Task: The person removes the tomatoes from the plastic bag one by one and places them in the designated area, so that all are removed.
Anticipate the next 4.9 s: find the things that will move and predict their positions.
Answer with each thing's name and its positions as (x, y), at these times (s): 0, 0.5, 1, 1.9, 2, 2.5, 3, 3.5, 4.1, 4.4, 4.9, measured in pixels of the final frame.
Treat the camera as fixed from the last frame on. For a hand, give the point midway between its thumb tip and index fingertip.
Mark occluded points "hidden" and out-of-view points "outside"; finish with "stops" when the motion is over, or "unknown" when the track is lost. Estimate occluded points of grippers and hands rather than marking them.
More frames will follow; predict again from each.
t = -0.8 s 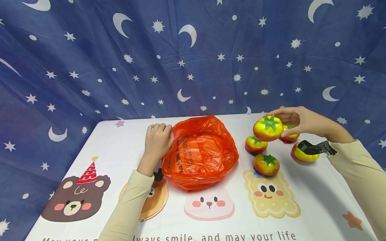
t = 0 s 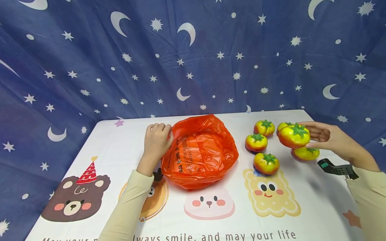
yellow-red tomato with green stem: (294, 136) (301, 143) (298, 157) (295, 168) (294, 168) stops
right hand: (300, 135) (306, 143) (305, 156) (301, 167) (300, 167) (299, 165) (300, 164) (305, 161) (312, 148) (311, 140) (309, 125)

